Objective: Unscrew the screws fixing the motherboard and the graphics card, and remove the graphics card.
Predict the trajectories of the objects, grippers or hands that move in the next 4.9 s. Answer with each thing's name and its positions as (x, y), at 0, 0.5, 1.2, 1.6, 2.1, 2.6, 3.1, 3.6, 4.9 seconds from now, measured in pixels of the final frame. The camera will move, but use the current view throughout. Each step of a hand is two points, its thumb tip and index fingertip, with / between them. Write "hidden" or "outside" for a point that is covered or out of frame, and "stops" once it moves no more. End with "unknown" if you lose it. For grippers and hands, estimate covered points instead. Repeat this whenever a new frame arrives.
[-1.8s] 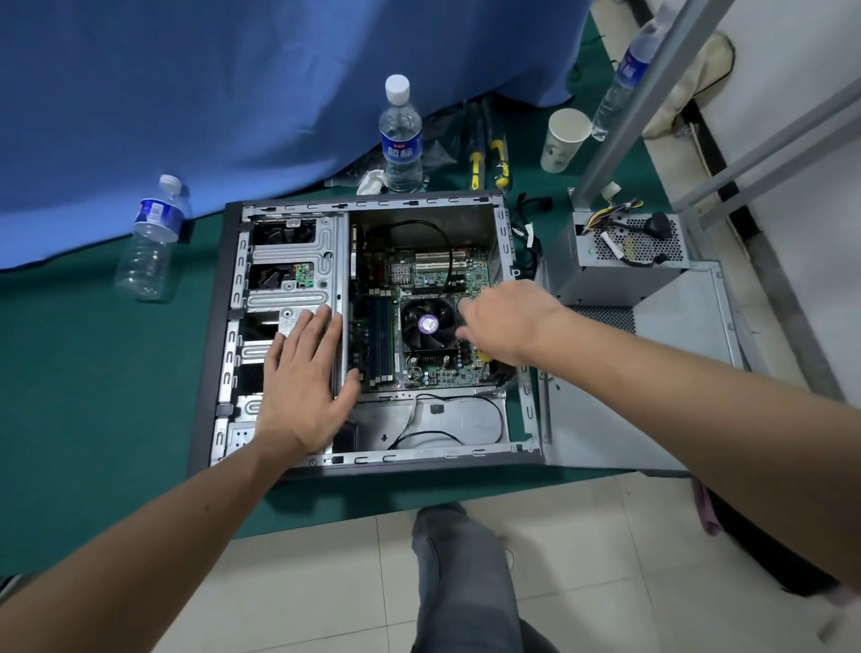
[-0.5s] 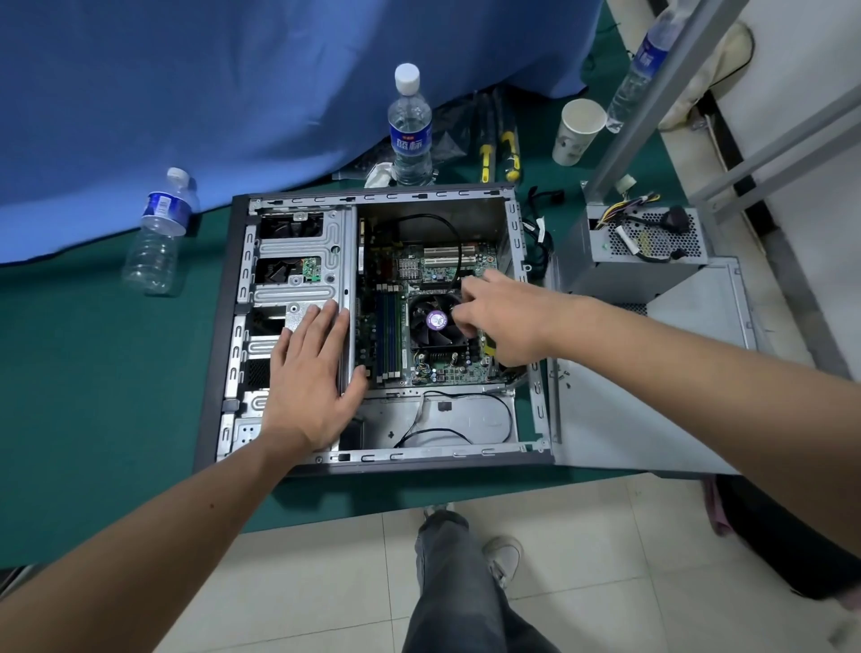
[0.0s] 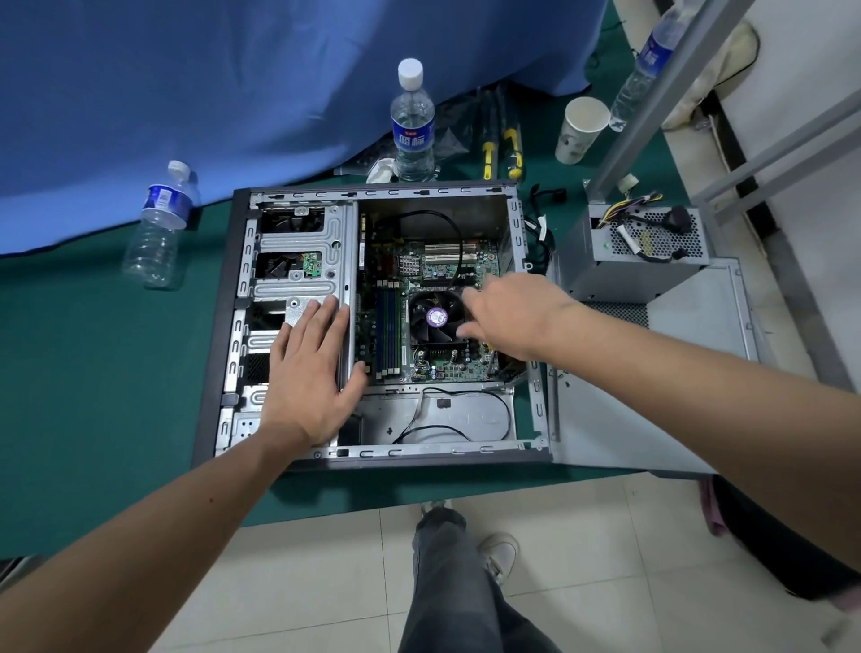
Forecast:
green and yellow screwdriver: (490, 346) (484, 348) (485, 344) (483, 339) (486, 341) (486, 345) (498, 335) (502, 327) (501, 352)
small silver screw: hidden hidden hidden hidden hidden hidden hidden (427, 358) (471, 370)
left hand: (358, 360)/(342, 305) (359, 361)/(342, 305) (360, 361)/(342, 305) (360, 361)/(340, 306) (359, 360)/(340, 305) (359, 361)/(341, 305) (360, 361)/(342, 305) (419, 372)/(397, 303) (468, 351)/(473, 401)
right hand: (471, 325)/(474, 304) (484, 325)/(462, 314) (485, 322)/(470, 310) (486, 327)/(462, 312) (471, 335)/(468, 313) (470, 330)/(475, 321) (500, 312)/(505, 318) (535, 289)/(531, 300) (477, 375)/(483, 390)

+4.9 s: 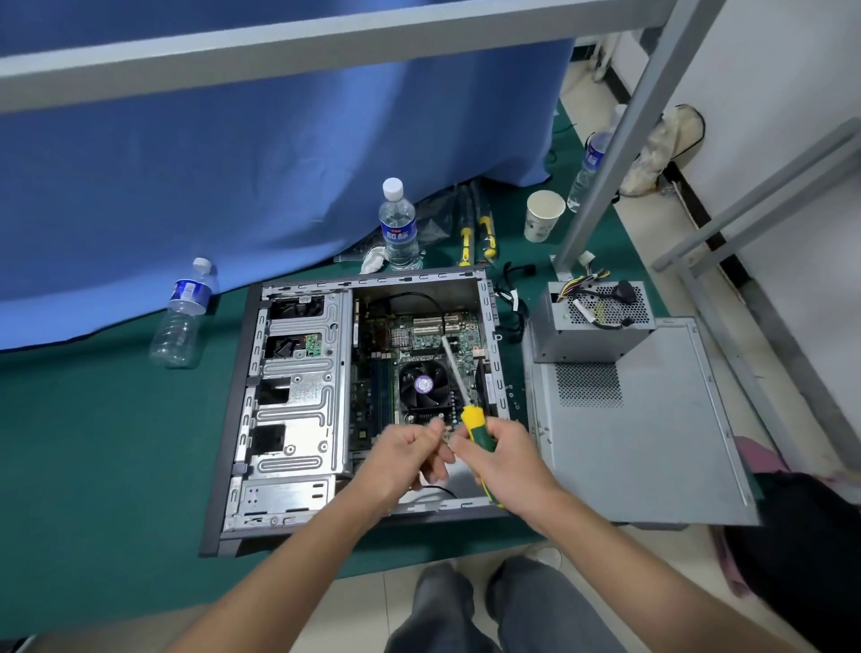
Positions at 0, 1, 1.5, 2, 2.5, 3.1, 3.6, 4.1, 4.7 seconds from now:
green and yellow screwdriver: (472, 416) (535, 434) (528, 388) (430, 440) (415, 438) (409, 435) (390, 431) (371, 427) (373, 426)
left hand: (443, 417)/(451, 461) (351, 407)/(331, 373) (351, 402)/(332, 373) (340, 417)/(333, 380) (334, 427)/(332, 389) stops
right hand: (452, 437)/(458, 451) (523, 443)/(523, 447) (517, 416)/(519, 390) (435, 445)/(437, 432) (411, 424)/(419, 423) (405, 421)/(414, 420) (384, 407)/(393, 417) (376, 425)/(353, 420) (369, 401)/(379, 385)

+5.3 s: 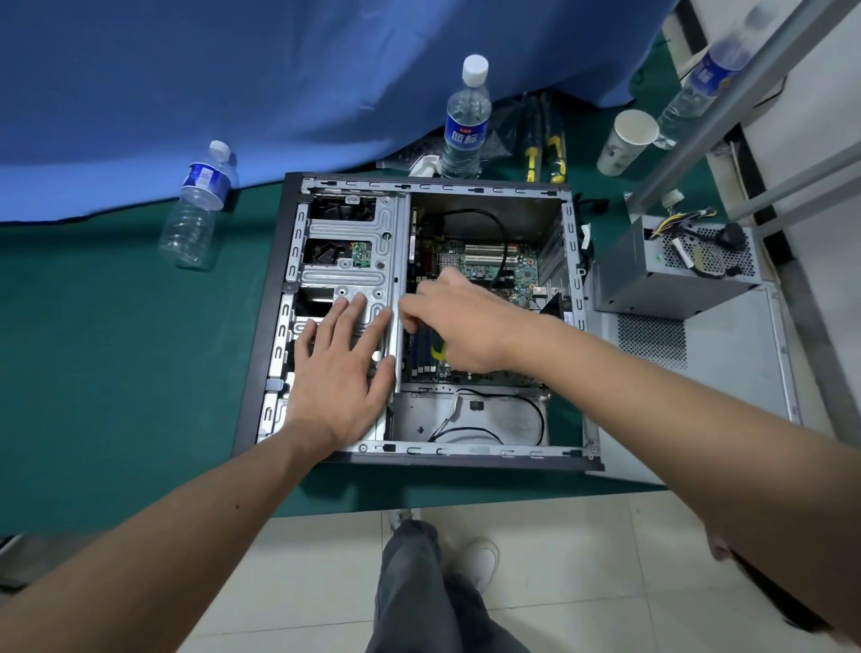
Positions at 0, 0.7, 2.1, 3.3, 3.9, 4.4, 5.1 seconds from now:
green and yellow screwdriver: (439, 353) (442, 352) (448, 354) (450, 355) (449, 351) (449, 354) (500, 373)
right hand: (442, 340)/(420, 326) (452, 336)/(427, 326) (439, 328)/(439, 313) (446, 360)/(444, 326) (466, 350)/(440, 323) (446, 345)/(459, 324) (523, 359)/(520, 359)

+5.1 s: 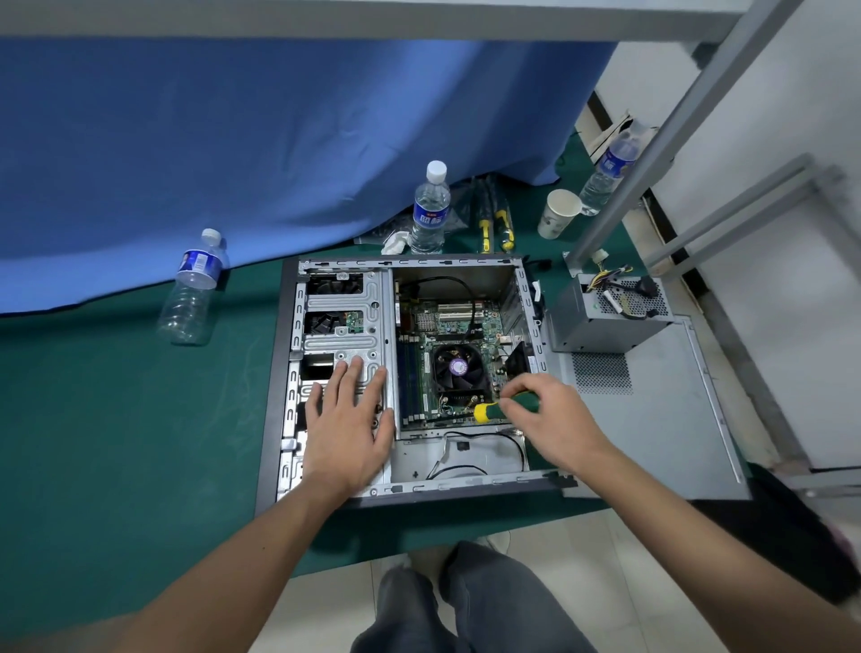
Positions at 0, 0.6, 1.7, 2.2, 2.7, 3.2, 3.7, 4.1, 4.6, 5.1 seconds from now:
green and yellow screwdriver: (484, 412) (548, 416) (611, 389) (556, 412) (591, 368) (510, 317) (464, 314) (454, 310) hidden hidden
small silver screw: (413, 423) (467, 396) (550, 394) hidden hidden hidden hidden hidden hidden hidden
left hand: (388, 406)/(379, 365) (460, 395)/(467, 379) (541, 386)/(541, 390) (393, 392)/(383, 326) (394, 364)/(387, 325) (386, 309)/(374, 278) (382, 299)/(372, 281) stops
right hand: (502, 398)/(499, 399) (585, 413)/(575, 416) (591, 403)/(594, 422) (550, 428)/(552, 429) (575, 394)/(576, 379) (520, 317)/(519, 311) (465, 306)/(467, 306) (455, 303)/(456, 303) (420, 276)/(434, 281) (415, 279)/(410, 274)

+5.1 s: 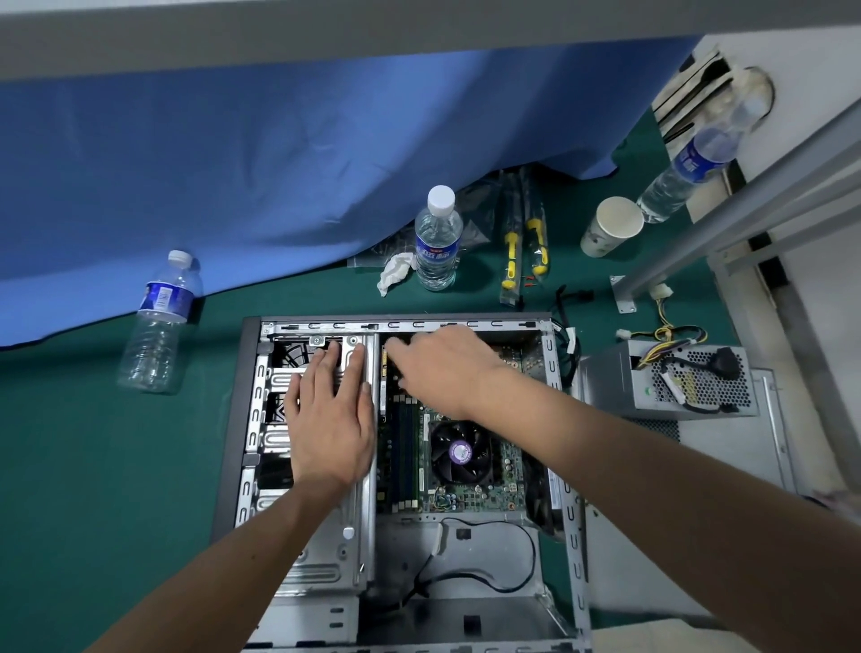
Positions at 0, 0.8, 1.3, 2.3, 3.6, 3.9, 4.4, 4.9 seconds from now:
green and yellow screwdriver: hidden (425, 375) (428, 379) (443, 383) (456, 384) (446, 376) (427, 377) (440, 371)
right hand: (401, 365)/(397, 352) (439, 356)/(424, 341) (439, 383)/(418, 356) (468, 389)/(442, 367) (449, 380)/(453, 360) (463, 376)/(438, 361) (424, 379)/(414, 352) (451, 359)/(442, 349)

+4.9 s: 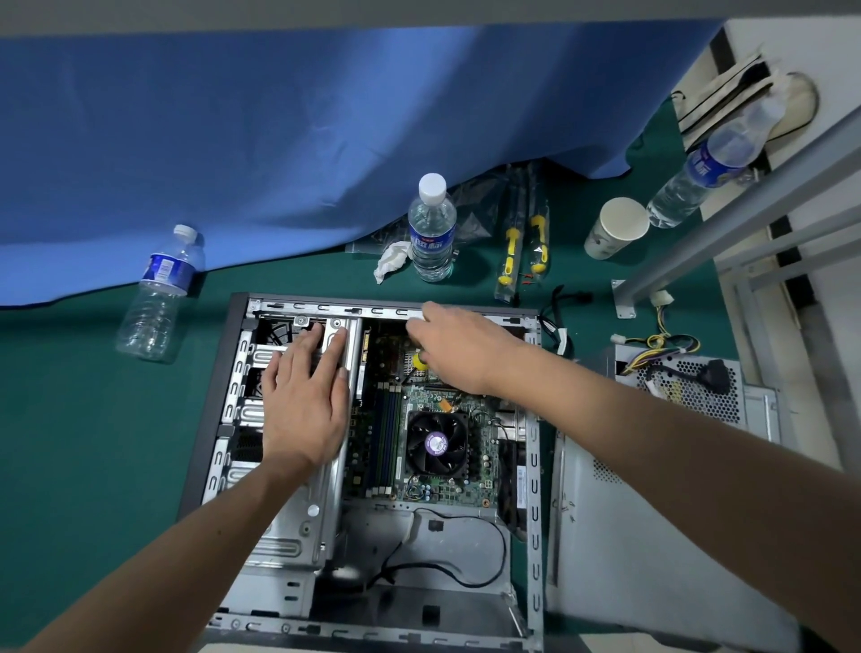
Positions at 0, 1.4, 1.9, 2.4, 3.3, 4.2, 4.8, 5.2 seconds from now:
green and yellow screwdriver: (418, 359) (496, 438) (494, 477) (487, 522) (578, 537) (584, 509) (531, 502) (466, 462)
small silver screw: hidden (402, 402) (392, 424) (442, 551) hidden hidden hidden hidden
left hand: (339, 368)/(336, 331) (398, 417)/(395, 352) (381, 430)/(393, 428) (457, 572)/(464, 547) (361, 506)/(325, 436) (352, 502)/(331, 436) (327, 530)/(325, 442) (331, 402)/(313, 348)
right hand: (430, 348)/(422, 338) (549, 447)/(535, 443) (545, 500)/(527, 494) (440, 559)/(446, 560) (558, 552)/(557, 571) (541, 518)/(550, 532) (498, 533)/(530, 531) (469, 493)/(483, 479)

